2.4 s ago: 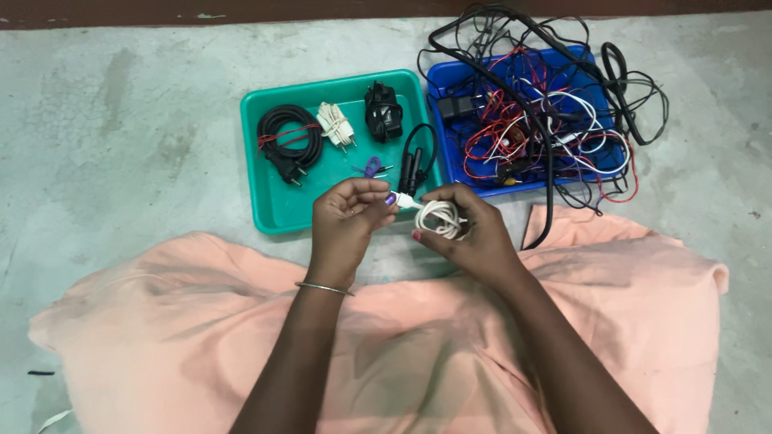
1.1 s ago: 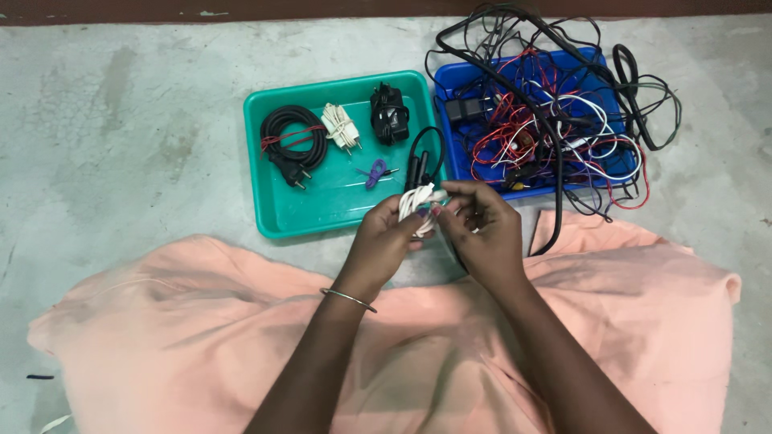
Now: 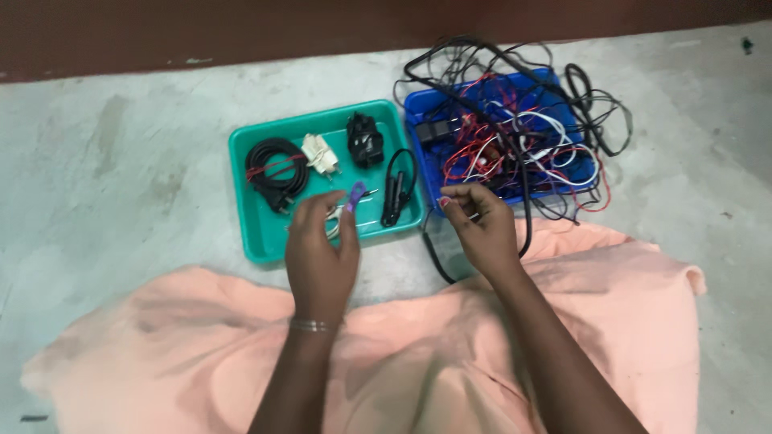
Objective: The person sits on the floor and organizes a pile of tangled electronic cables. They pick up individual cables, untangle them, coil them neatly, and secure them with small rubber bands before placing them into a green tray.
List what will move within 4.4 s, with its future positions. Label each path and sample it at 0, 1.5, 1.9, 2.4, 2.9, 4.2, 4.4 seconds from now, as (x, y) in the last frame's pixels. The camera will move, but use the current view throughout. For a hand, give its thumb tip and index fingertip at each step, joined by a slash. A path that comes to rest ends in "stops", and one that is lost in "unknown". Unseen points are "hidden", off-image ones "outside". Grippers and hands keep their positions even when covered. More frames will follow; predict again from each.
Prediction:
long thin red wire: (470, 154) (415, 180) (338, 165) (291, 163) (258, 212) (330, 145) (323, 162)
white earphones: (485, 157) (485, 157) (413, 160) (469, 139) (514, 135) (453, 146) (452, 148)
left hand: (347, 214)/(340, 198) (405, 190)/(415, 165) (292, 130)/(320, 137) (141, 148)/(159, 159) (85, 197)/(97, 203) (309, 136)/(312, 145) (279, 135)/(278, 145)
right hand: (444, 203)/(444, 193) (392, 189)/(401, 166) (423, 158)/(425, 155) (484, 114)/(479, 125) (587, 93)/(570, 101) (439, 146)/(454, 139) (433, 156)/(450, 143)

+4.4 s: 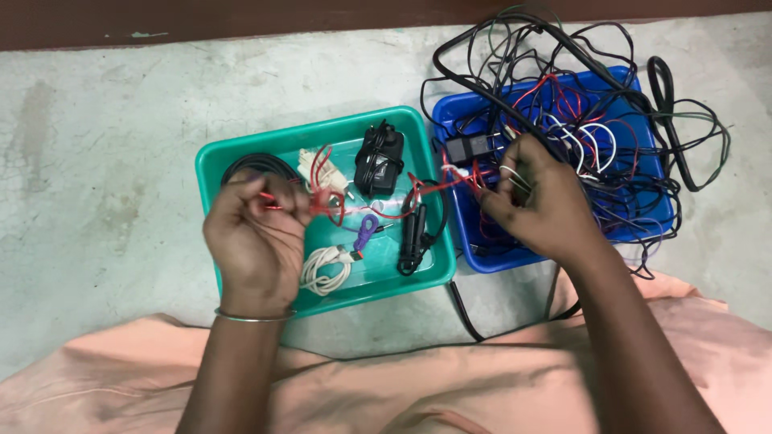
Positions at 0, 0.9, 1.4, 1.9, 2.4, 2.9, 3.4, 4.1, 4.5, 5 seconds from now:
long thin red wire: (328, 203) (392, 208) (396, 211) (398, 212) (397, 214) (393, 211) (392, 200) (385, 194) (336, 219) (143, 202)
white earphones: (504, 177) (468, 204) (446, 213) (430, 216) (434, 217) (430, 222) (506, 190) (528, 195) (499, 209) (519, 183)
left hand: (262, 172)/(261, 188) (415, 232)/(408, 211) (419, 230)/(415, 218) (402, 214)/(392, 209) (402, 222)/(397, 212) (399, 224)/(405, 212) (397, 221)/(383, 204) (387, 219)/(372, 228) (293, 175)/(341, 174) (114, 174)/(133, 182)
right hand: (481, 194)/(508, 179) (462, 219)/(462, 192) (440, 237)/(435, 201) (448, 219)/(438, 199) (447, 219)/(440, 208) (450, 217)/(443, 206) (508, 155)/(508, 148) (560, 176)/(560, 162) (503, 238)/(499, 227) (519, 207)/(530, 193)

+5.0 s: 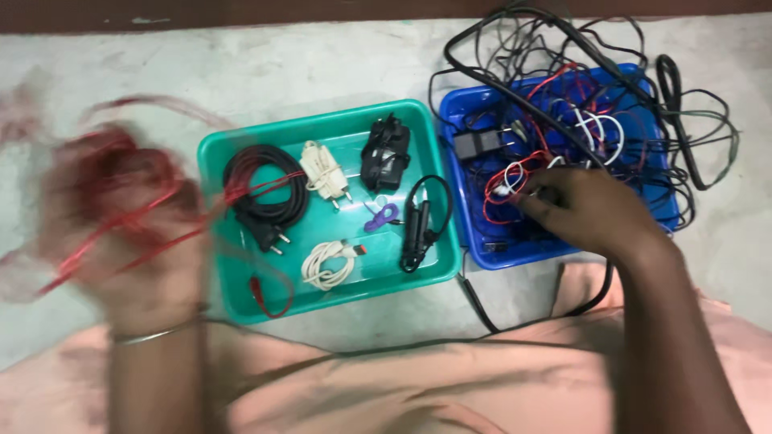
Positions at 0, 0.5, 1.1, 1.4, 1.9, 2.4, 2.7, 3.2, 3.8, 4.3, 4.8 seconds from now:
long thin red wire: (133, 205) (348, 196) (402, 184) (431, 195) (392, 185) (377, 220) (425, 248) (509, 288) (446, 374) (485, 325) (540, 326)
white earphones: (521, 181) (553, 202) stops
left hand: (101, 175)/(121, 183) (329, 187)/(346, 137) (299, 178)/(318, 187) (297, 191)/(317, 194) (255, 158)/(267, 195) (316, 184)/(330, 202) (411, 243)/(406, 254) (361, 354)/(348, 351) (402, 378)/(411, 358) (418, 360)/(408, 373) (401, 327)/(394, 309)
right hand: (521, 205)/(531, 190) (420, 243)/(427, 165) (491, 187)/(503, 183) (514, 182)/(525, 172) (607, 132)/(621, 108) (603, 152)/(637, 122) (440, 254)/(434, 242) outside (461, 383)/(476, 332) (562, 288)/(533, 300) (537, 254)/(524, 260)

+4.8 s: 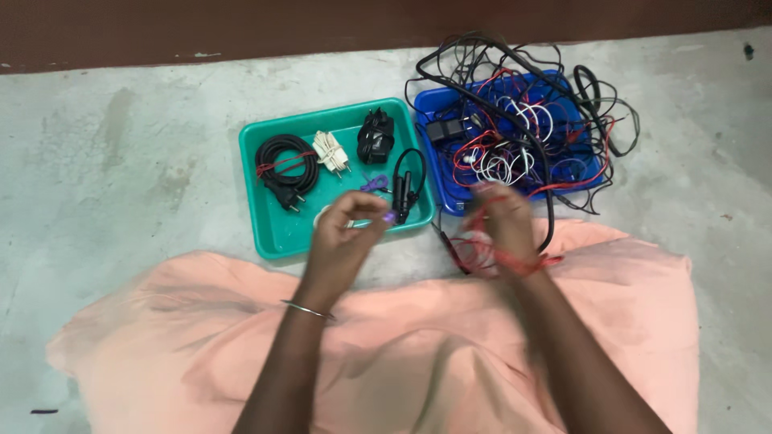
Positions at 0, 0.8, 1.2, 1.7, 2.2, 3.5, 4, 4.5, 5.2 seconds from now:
long thin red wire: (495, 247) (565, 172) (480, 227) (414, 249) (408, 217) (389, 272) (414, 268) (422, 256) (454, 258)
left hand: (389, 220)/(384, 214) (368, 203)/(385, 224) (419, 241)/(410, 220) (365, 209)/(371, 210) (237, 190)/(247, 189) (377, 212)/(374, 237) (401, 238)/(405, 214) (399, 225)/(407, 242) (354, 209)/(379, 208)
right hand: (487, 193)/(479, 200) (550, 180)/(545, 165) (436, 243)/(423, 237) (425, 266)/(422, 270) (489, 225)/(479, 223) (398, 272)/(390, 242) (418, 230)/(409, 235) (436, 216)/(432, 221) (387, 274)/(388, 277)

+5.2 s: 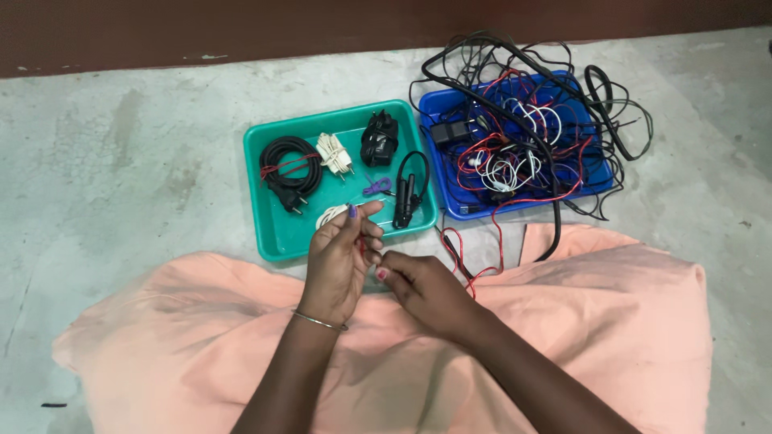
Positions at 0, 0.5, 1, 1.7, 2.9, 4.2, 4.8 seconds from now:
long thin red wire: (452, 259) (448, 256) (416, 251) (428, 242) (375, 229) (422, 242) (425, 233)
left hand: (352, 209)/(377, 208) (375, 218)/(387, 206) (396, 234)/(413, 217) (410, 256)/(441, 239) (363, 220)/(369, 196) (407, 244)/(407, 247) (415, 235)/(420, 254)
right hand: (385, 274)/(386, 278) (388, 283)/(391, 278) (425, 235)/(421, 243) (441, 214)/(438, 226) (389, 258)/(401, 266) (440, 217)/(458, 216) (450, 194)/(474, 215)

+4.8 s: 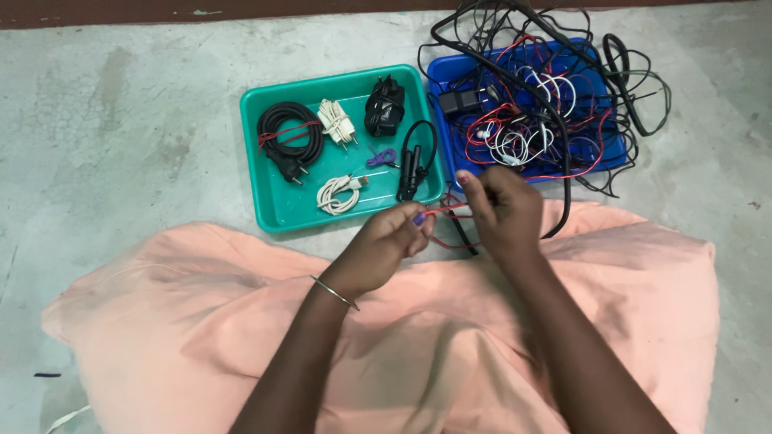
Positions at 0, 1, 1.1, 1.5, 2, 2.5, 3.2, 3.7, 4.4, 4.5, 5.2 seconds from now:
long thin red wire: (432, 215) (372, 193) (372, 189) (404, 197) (418, 217) (374, 217) (415, 209) (409, 211) (357, 178) (361, 180) (417, 209)
left hand: (422, 217)/(426, 237) (375, 198)/(385, 180) (374, 195)/(385, 179) (394, 218)/(402, 194) (412, 224)/(415, 229) (367, 188)/(383, 197) (412, 211)/(417, 217) (391, 219)/(401, 221) (371, 182)/(375, 168) (373, 187)/(376, 170) (414, 217)/(425, 215)
right hand: (460, 174)/(484, 198) (387, 261)/(390, 257) (389, 259)/(393, 256) (423, 211)/(416, 220) (428, 209)/(432, 206) (389, 251)/(384, 257) (428, 208)/(430, 207) (421, 224)/(423, 203) (377, 293)/(369, 285) (389, 265)/(386, 262) (431, 205)/(435, 204)

